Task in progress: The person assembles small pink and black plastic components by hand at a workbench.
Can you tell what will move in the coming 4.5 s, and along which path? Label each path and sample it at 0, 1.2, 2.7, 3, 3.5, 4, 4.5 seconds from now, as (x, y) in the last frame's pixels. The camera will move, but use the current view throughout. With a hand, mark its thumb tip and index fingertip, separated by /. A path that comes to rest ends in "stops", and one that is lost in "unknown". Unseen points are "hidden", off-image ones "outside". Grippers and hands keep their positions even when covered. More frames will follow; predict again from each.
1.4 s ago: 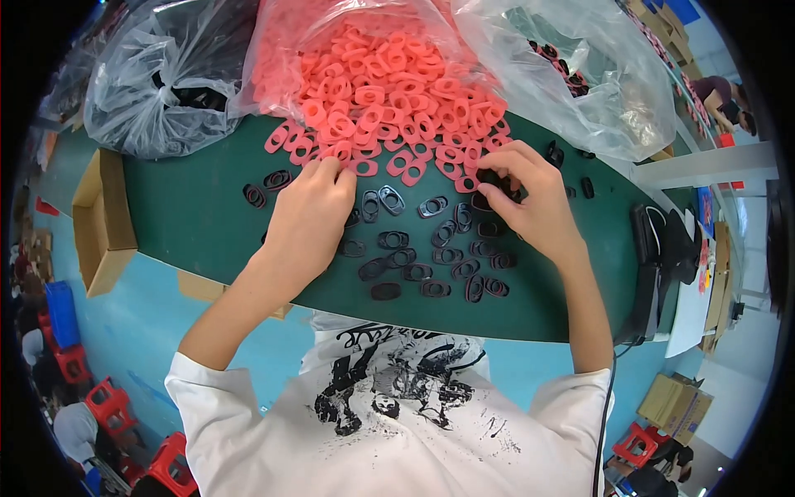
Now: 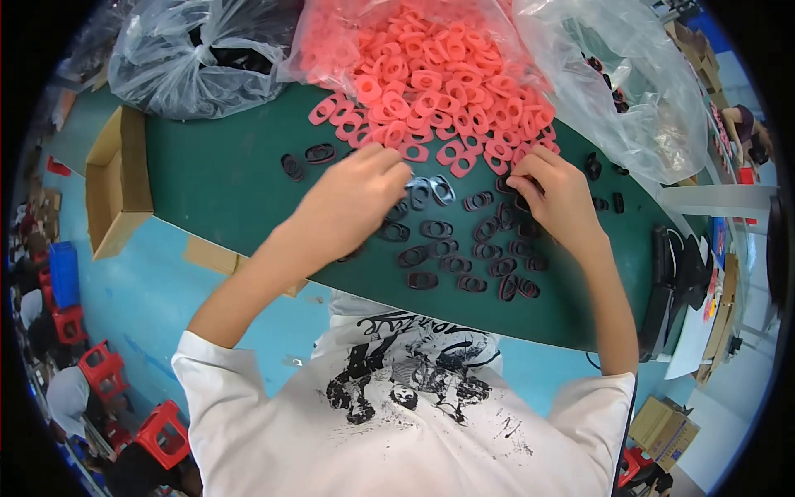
handful of black oval plastic parts: hidden hidden (520, 258) (509, 283) (516, 291) (623, 77) hidden
handful of black oval plastic parts: hidden hidden (334, 169) (343, 180) (325, 236) (321, 220) (546, 155)
left hand: (390, 195)/(398, 185) (380, 233)/(379, 161) (363, 219)/(355, 155) (362, 240)/(356, 191) (335, 232)/(323, 222) (333, 214)/(324, 217) (559, 154)/(550, 149)
right hand: (515, 182)/(521, 177) (461, 254)/(497, 180) (501, 271)/(529, 221) (490, 292)/(516, 258) (508, 286)/(518, 265) (618, 80)/(632, 67) (457, 295)/(457, 256)

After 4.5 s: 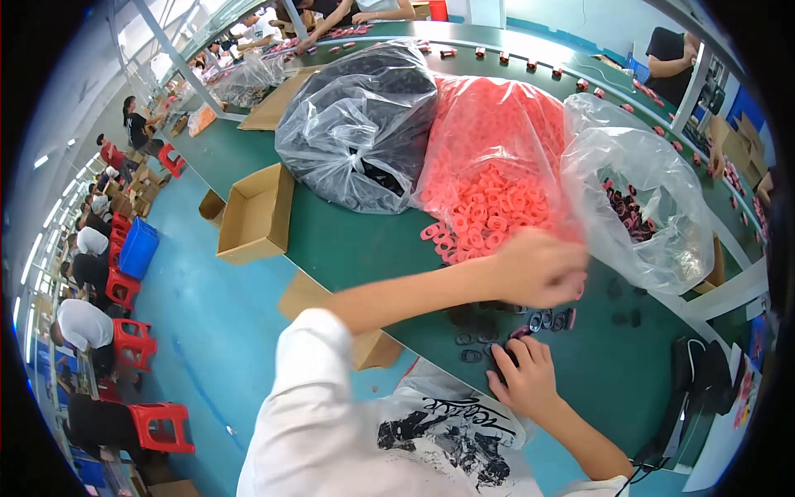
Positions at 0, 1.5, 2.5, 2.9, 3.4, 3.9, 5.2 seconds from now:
handful of black oval plastic parts: (501, 362) (582, 300) hidden hidden hidden hidden hidden
handful of black oval plastic parts: hidden (446, 320) (488, 318) (494, 324) (486, 330) (480, 333) (469, 286)
handful of black oval plastic parts: hidden hidden (532, 332) (519, 335) (538, 340) (550, 349) hidden
left hand: (568, 275)/(562, 271) (456, 334)/(462, 290) (481, 356)/(509, 315) (489, 364)/(513, 323) (483, 359)/(497, 334) (479, 358)/(483, 339) (501, 291)/(499, 282)
right hand: (490, 383)/(495, 350) (570, 279)/(583, 291) (526, 344)/(533, 311) (517, 346)/(522, 324) (528, 353)/(531, 333) (540, 356)/(542, 335) (485, 335)/(501, 325)

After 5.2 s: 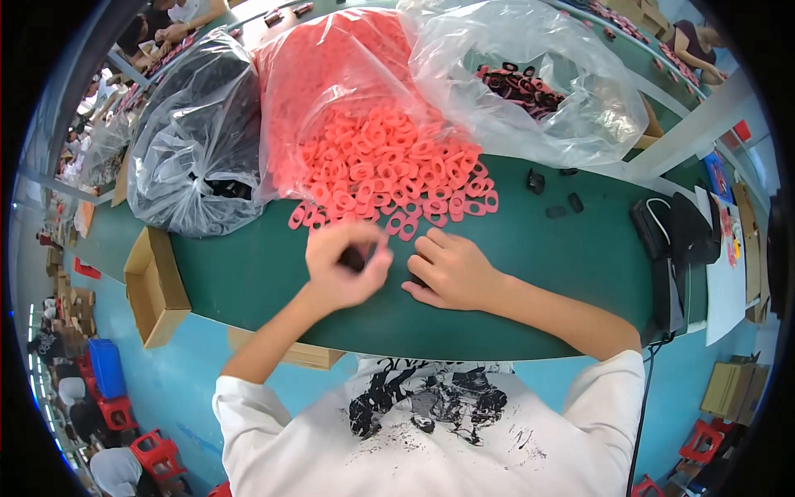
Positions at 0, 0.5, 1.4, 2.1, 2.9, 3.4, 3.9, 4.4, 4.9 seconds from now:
pile of pink oval plastic rings: (395, 180) (395, 180) (395, 180) (395, 180) (395, 180) (392, 178) (394, 178) (392, 184) (401, 215)
left hand: (396, 245)/(388, 235) (484, 135)/(499, 111) (546, 90)/(545, 92) (527, 86)/(530, 77) (348, 252)/(339, 209) (377, 180)/(379, 146) (373, 209)/(375, 168) (377, 228)/(377, 185) (391, 295)/(398, 253)
right hand: (413, 289)/(423, 272) (451, 252)/(465, 244) (575, 189)/(584, 172) (521, 203)/(545, 166) (493, 206)/(494, 178) (392, 197)/(388, 167) (391, 209)/(390, 173) (392, 229)/(390, 183) (429, 281)/(413, 239)

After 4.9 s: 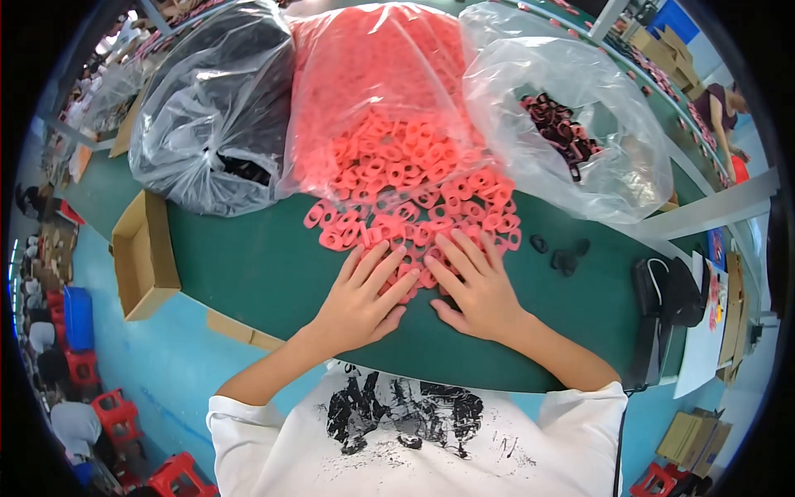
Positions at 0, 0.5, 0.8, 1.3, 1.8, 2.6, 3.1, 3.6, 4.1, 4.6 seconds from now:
pile of pink oval plastic rings: (416, 230) (417, 214) (419, 226) (419, 235) (417, 233) (425, 247) (428, 245) (428, 250) (417, 249) (414, 241)
left hand: (397, 310)/(414, 272) (414, 278)/(418, 232) (398, 307)/(408, 255) (388, 316)/(397, 264) (417, 291)/(416, 227) (406, 310)/(405, 251) (422, 306)/(426, 249) (418, 303)/(415, 243) (403, 309)/(402, 245) (398, 328)/(390, 270)
right hand: (437, 303)/(431, 260) (427, 272)/(424, 217) (445, 302)/(437, 252) (449, 316)/(445, 259) (432, 266)/(438, 204) (452, 312)/(459, 249) (458, 297)/(453, 249) (449, 284)/(461, 218) (411, 313)/(430, 233) (409, 339)/(423, 268)

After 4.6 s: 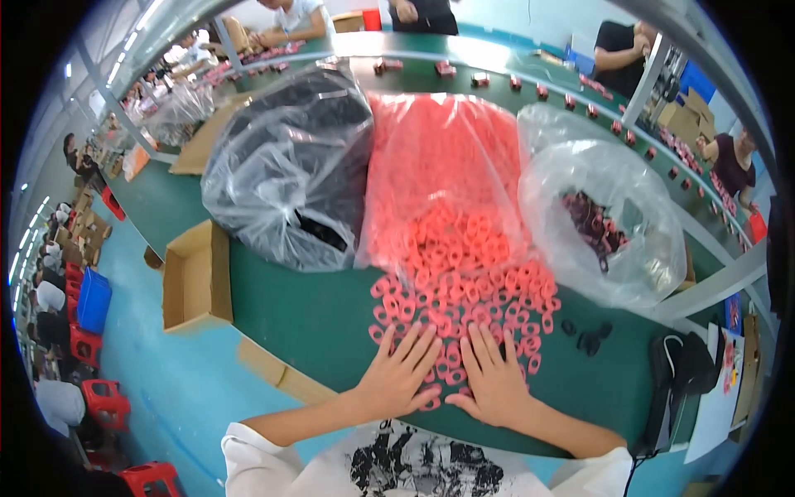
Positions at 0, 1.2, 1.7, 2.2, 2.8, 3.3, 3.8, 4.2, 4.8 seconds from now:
pink oval plastic ring: hidden hidden hidden hidden hidden hidden (556, 351) (541, 359) (539, 350)
left hand: (436, 391)/(437, 340) (441, 384)/(450, 333) (410, 390)/(419, 369) (413, 384)/(417, 377) (418, 390)/(420, 382) (368, 364)/(371, 356) (344, 324)/(344, 316) (349, 331)/(350, 320) (486, 339)/(494, 331)
right hand: (445, 401)/(466, 341) (454, 398)/(475, 337) (484, 383)/(477, 366) (486, 383)/(479, 368) (485, 388)/(478, 374) (482, 400)/(478, 385) (552, 367)/(561, 342) (547, 365)/(550, 345) (550, 354)/(553, 346)

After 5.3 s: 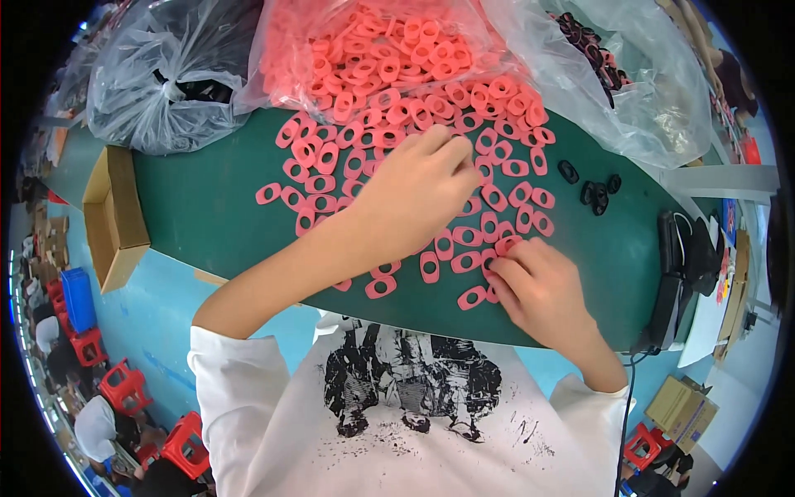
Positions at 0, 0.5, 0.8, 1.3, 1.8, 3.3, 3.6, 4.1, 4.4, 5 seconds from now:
pink oval plastic ring: (493, 265) (503, 272) (561, 266) (547, 266) (547, 266) (547, 266) hidden hidden hidden hidden
pink oval plastic ring: hidden (271, 233) (312, 232) hidden hidden hidden hidden hidden hidden hidden
pink oval plastic ring: hidden hidden hidden (321, 247) (305, 243) (276, 233) (276, 233) hidden hidden hidden
left hand: (446, 194)/(456, 182) (268, 248)/(266, 237) (311, 238)/(310, 212) (304, 257)/(306, 242) (307, 269)/(298, 263) (279, 159)/(277, 144) (309, 158)/(304, 142) (294, 193)/(290, 188) (371, 198)/(365, 190) (317, 226)/(309, 221)
right hand: (498, 279)/(498, 266) (523, 280)/(521, 270) (575, 267)/(574, 265) (386, 258)/(377, 245) (377, 225)/(369, 215) (345, 265)/(336, 257) (353, 163)/(340, 143) (413, 240)/(405, 224) (434, 251)/(429, 235) (394, 207)/(381, 193)

